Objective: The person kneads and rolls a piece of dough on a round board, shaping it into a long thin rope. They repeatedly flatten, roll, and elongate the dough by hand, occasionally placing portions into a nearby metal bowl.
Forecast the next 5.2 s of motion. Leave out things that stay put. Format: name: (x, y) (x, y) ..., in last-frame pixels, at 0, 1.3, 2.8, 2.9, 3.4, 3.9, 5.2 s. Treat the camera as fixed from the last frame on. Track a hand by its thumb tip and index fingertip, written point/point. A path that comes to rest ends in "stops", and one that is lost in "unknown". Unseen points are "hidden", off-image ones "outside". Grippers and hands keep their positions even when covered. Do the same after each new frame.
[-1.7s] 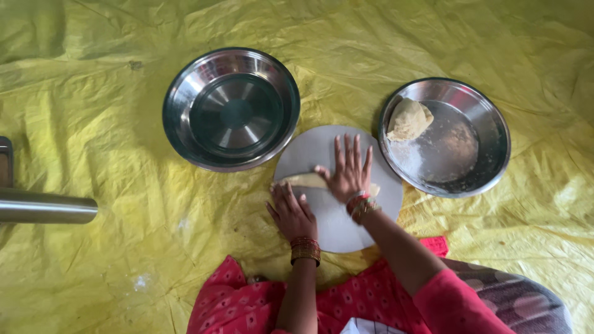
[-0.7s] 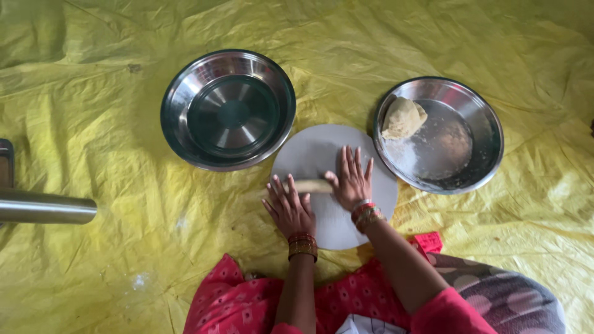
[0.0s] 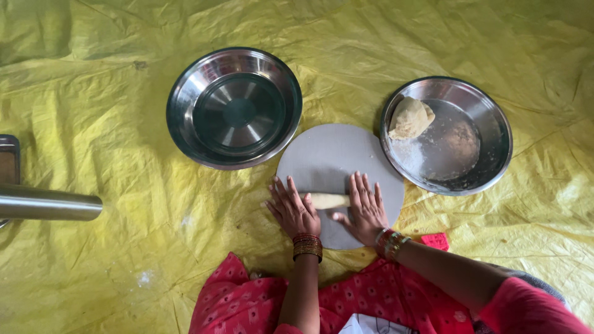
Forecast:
pale dough piece: (327, 200) (324, 189) (347, 185) (349, 187) (255, 189) (321, 197) (322, 202)
curved pale dough piece: hidden hidden hidden hidden (453, 152) (344, 139) (324, 141)
left hand: (307, 192)/(288, 176) (308, 189)/(292, 175) (330, 179)/(338, 181) (332, 181)/(339, 185) (224, 171)/(232, 170) (317, 185)/(299, 176) (318, 190)/(305, 175)
right hand: (332, 215)/(353, 176) (380, 182)/(376, 175) (375, 175)/(361, 181) (381, 176)/(366, 184) (473, 137)/(456, 131) (342, 154)/(328, 134) (344, 122)/(344, 100)

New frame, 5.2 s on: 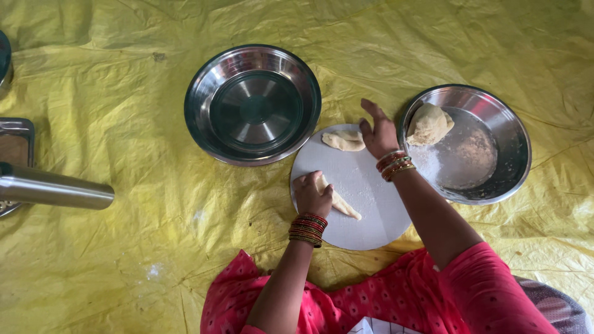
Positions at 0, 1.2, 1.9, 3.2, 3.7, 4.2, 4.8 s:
pale dough piece: (335, 199) (366, 183) (363, 185) (359, 194) (359, 194) (350, 214) (359, 190)
curved pale dough piece: (343, 140) (343, 140) (343, 140) (342, 136) (348, 129) stops
left hand: (331, 187)/(319, 171) (312, 210)/(294, 166) (313, 205)/(295, 162) (309, 197)/(297, 166) (308, 200)/(296, 170) (312, 203)/(298, 167) (361, 191)/(360, 173)
right hand: (362, 119)/(362, 98) (333, 148)/(365, 122) (320, 174)/(349, 141) (344, 146)/(344, 124) (342, 141)/(361, 108) (345, 227)/(352, 189) (366, 191)/(363, 176)

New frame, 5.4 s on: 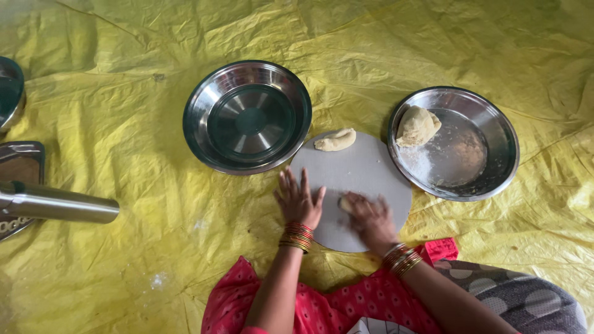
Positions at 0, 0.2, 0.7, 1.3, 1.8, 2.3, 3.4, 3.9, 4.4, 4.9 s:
pale dough piece: (351, 204) (344, 209) (354, 184) (342, 213) (362, 208) (358, 165) (352, 171) (345, 190) (367, 215) (351, 190)
right hand: (341, 218)/(344, 191) (314, 227)/(333, 194) (326, 171)/(356, 146) (325, 216)/(329, 197) (329, 235)/(345, 196) (338, 140)/(370, 110) (341, 140)/(370, 118) (340, 179)/(371, 165) (358, 224)/(364, 211) (333, 186)/(357, 164)

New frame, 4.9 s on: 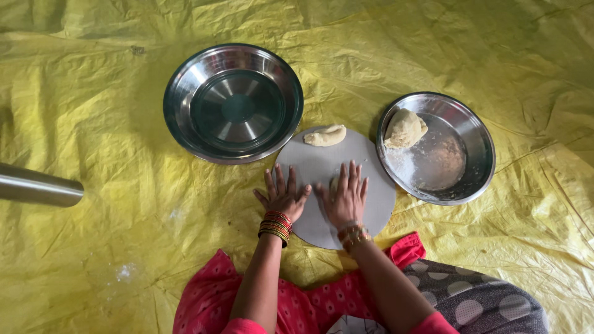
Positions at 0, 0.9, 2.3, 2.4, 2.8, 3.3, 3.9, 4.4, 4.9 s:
pale dough piece: (339, 187) (335, 202) (336, 205) (341, 198) (334, 191) (323, 213) (321, 197) (330, 192) (339, 187)
left hand: (310, 186)/(291, 165) (303, 184)/(286, 166) (301, 180)/(285, 164) (302, 181)/(286, 164) (305, 180)/(287, 164) (302, 180)/(285, 163) (295, 178)/(281, 163) (299, 179)/(284, 163) (302, 182)/(284, 164)
right hand: (322, 183)/(347, 162) (298, 220)/(324, 190) (332, 205)/(330, 192) (341, 197)/(341, 179) (337, 178)/(348, 154) (327, 242)/(320, 222) (304, 186)/(324, 161) (295, 205)/(311, 180) (310, 214)/(340, 188)

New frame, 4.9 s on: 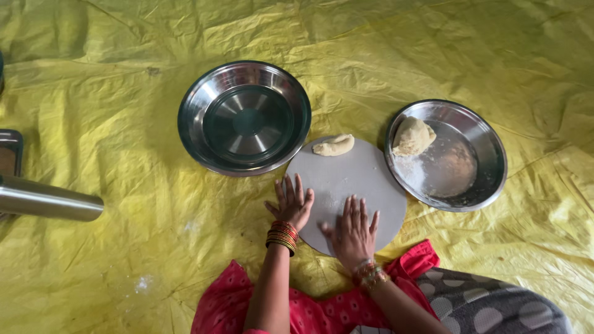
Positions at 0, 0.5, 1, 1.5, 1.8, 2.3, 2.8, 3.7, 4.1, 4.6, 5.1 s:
pale dough piece: (350, 194) (359, 189) (362, 222) (346, 212) (348, 219) (351, 231) (345, 212) hidden hidden hidden (343, 218)
right hand: (323, 222)/(352, 196) (333, 167)/(367, 143) (356, 227)/(358, 207) (304, 201)/(324, 171) (322, 152)/(352, 126) (317, 254)/(335, 223) (348, 219)/(344, 207) (311, 195)/(334, 170) (309, 213)/(331, 188) (312, 199)/(339, 175) (352, 229)/(345, 202)

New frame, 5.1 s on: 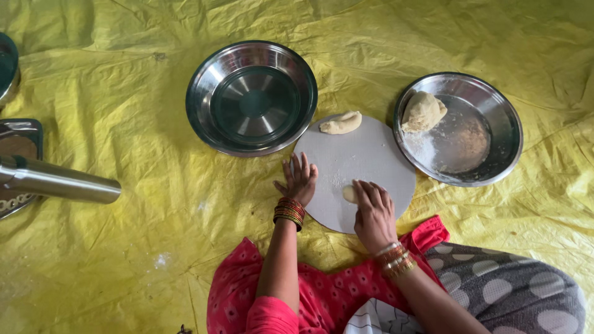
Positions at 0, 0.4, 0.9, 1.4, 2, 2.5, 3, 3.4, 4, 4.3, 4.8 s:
pale dough piece: (353, 194) (357, 175) (350, 208) (354, 193) (352, 155) (342, 191) (361, 191) hidden hidden hidden (344, 191)
right hand: (362, 205)/(355, 178) (350, 142)/(384, 122) (325, 206)/(336, 184) (363, 205)/(362, 186) (342, 118)/(372, 94) (343, 202)/(341, 178) (348, 202)/(357, 193) (318, 173)/(332, 145) (321, 148)/(354, 119) (313, 200)/(333, 173) (346, 197)/(336, 185)

